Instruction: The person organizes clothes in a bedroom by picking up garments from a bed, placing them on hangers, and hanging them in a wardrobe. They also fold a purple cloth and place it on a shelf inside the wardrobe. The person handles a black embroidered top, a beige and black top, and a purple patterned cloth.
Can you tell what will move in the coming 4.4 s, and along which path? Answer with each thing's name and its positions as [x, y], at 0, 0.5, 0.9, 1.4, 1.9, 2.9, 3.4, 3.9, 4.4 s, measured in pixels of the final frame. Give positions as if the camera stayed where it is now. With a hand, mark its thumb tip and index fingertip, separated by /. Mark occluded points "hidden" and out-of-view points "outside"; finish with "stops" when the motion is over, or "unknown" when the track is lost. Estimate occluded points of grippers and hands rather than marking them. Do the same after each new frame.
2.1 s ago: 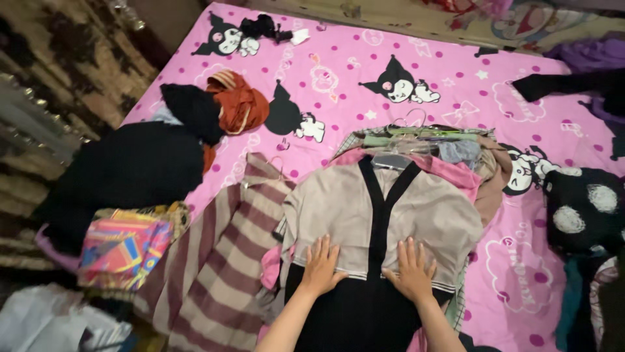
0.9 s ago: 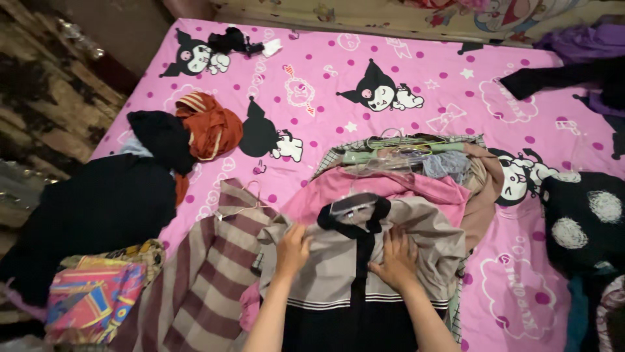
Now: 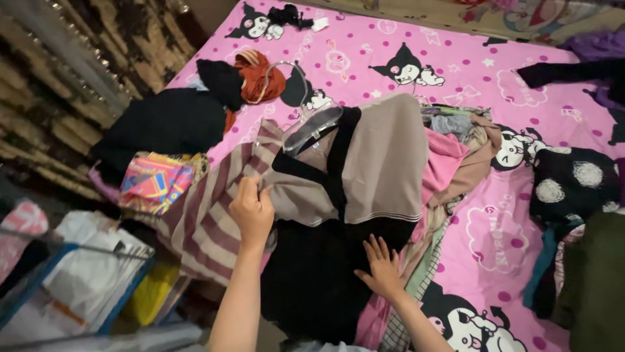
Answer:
beige and black top on a clear hanger: [340, 215] [329, 233] [329, 230] [313, 231] [301, 244] [290, 241] [277, 268] outside outside
left hand: [267, 186]/[260, 182] [248, 232]/[238, 231] [210, 222]/[195, 223] [181, 216]/[168, 223] [196, 232]/[183, 233] [202, 245]/[189, 246] [157, 320]/[143, 327] outside outside
right hand: [357, 272]/[366, 239] [367, 265]/[387, 244] [371, 263]/[375, 268] [389, 251]/[398, 227] [384, 289]/[383, 278] [359, 312]/[364, 303] [344, 309]/[345, 301] outside/[311, 350] outside

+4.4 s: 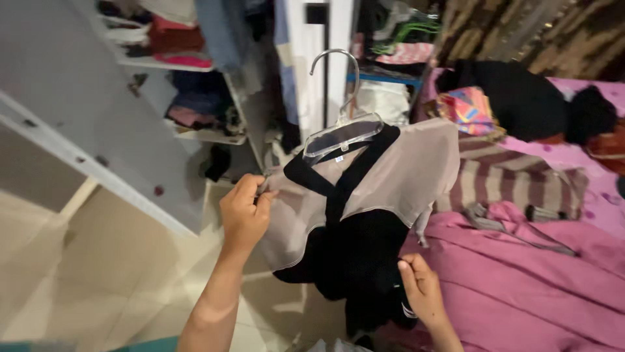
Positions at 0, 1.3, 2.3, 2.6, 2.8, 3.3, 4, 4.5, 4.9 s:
beige and black top on a clear hanger: [352, 213] [115, 316] [74, 324] [58, 312] [46, 304] [48, 260] [16, 211] outside outside
left hand: [268, 190]/[264, 184] outside outside outside outside outside outside outside outside
right hand: [403, 264]/[401, 264] [208, 308]/[193, 297] [149, 304]/[132, 304] [126, 295]/[107, 295] [109, 290]/[89, 288] [90, 244]/[71, 243] [50, 191]/[30, 190] [8, 186]/outside outside

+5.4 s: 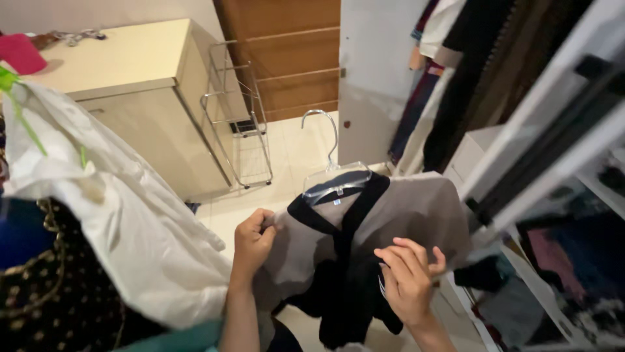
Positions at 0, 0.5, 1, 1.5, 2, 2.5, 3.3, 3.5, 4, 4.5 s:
beige and black top on a clear hanger: [352, 256] [345, 197] [352, 152] [353, 121] [370, 86] [402, 67] [446, 29] [471, 26] outside outside
left hand: [273, 226]/[274, 221] [285, 177]/[286, 174] [298, 143]/[299, 138] [312, 105]/[310, 101] [336, 73]/[333, 69] [364, 54]/[360, 51] [414, 10]/[409, 6] outside outside outside
right hand: [383, 263]/[377, 253] [378, 197]/[373, 189] [383, 164]/[380, 157] [381, 129]/[378, 120] [399, 106]/[399, 96] [425, 75]/[425, 68] [478, 40]/[479, 34] [504, 39]/[505, 34] [561, 14]/[561, 7] outside

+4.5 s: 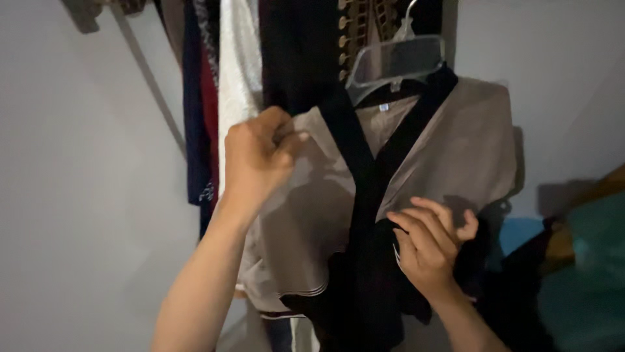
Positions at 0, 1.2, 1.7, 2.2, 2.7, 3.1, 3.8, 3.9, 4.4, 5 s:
beige and black top on a clear hanger: [371, 220] [332, 181] [283, 196] [285, 182] [294, 195] [282, 191] [338, 169] [345, 164] [343, 147] [328, 167]
left hand: [300, 136]/[289, 133] [273, 31]/[252, 11] [181, 61]/[153, 50] [296, 253]/[285, 233] [271, 299]/[269, 302] [255, 314]/[250, 305] [281, 311]/[281, 310] [289, 318]/[285, 322] [309, 255]/[297, 236] [258, 250]/[245, 236]
right hand: [395, 220]/[392, 217] [354, 179]/[351, 176] [324, 198]/[321, 195] [328, 285]/[328, 282] [368, 225]/[372, 220] [360, 222]/[365, 220] [366, 235]/[373, 227] [364, 236]/[370, 225] [320, 252]/[354, 218] [347, 220]/[359, 201]

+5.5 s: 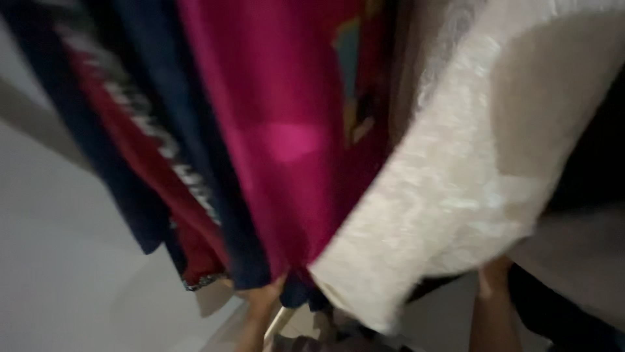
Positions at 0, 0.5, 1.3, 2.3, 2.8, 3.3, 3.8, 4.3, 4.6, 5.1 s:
beige and black top on a clear hanger: [581, 240] [531, 210] [470, 173] [360, 219] stops
left hand: [281, 265]/[262, 248] [421, 328]/[417, 290] [364, 275]/[365, 258] [336, 298]/[313, 263] [333, 313]/[309, 279] [342, 346]/[315, 309] outside outside outside outside
right hand: [472, 214]/[487, 203] [465, 242]/[475, 234] [419, 244]/[426, 240] [349, 279]/[359, 246] [340, 297]/[350, 264] [348, 335]/[355, 296] outside outside outside outside

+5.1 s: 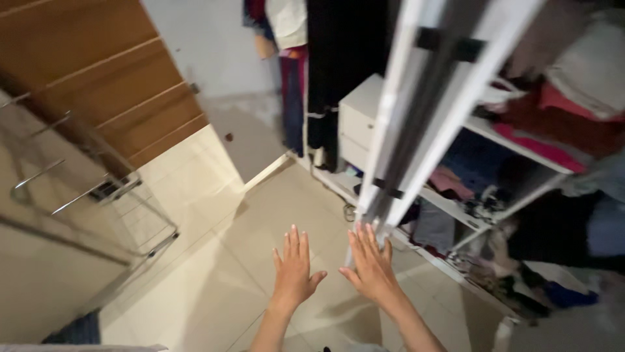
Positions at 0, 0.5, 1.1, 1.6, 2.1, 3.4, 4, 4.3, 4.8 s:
left hand: [325, 274]/[303, 233] [412, 320]/[405, 265] outside/[537, 331] outside/[547, 345] outside outside outside outside outside
right hand: [341, 269]/[353, 231] [441, 319]/[465, 280] outside outside outside outside outside unknown

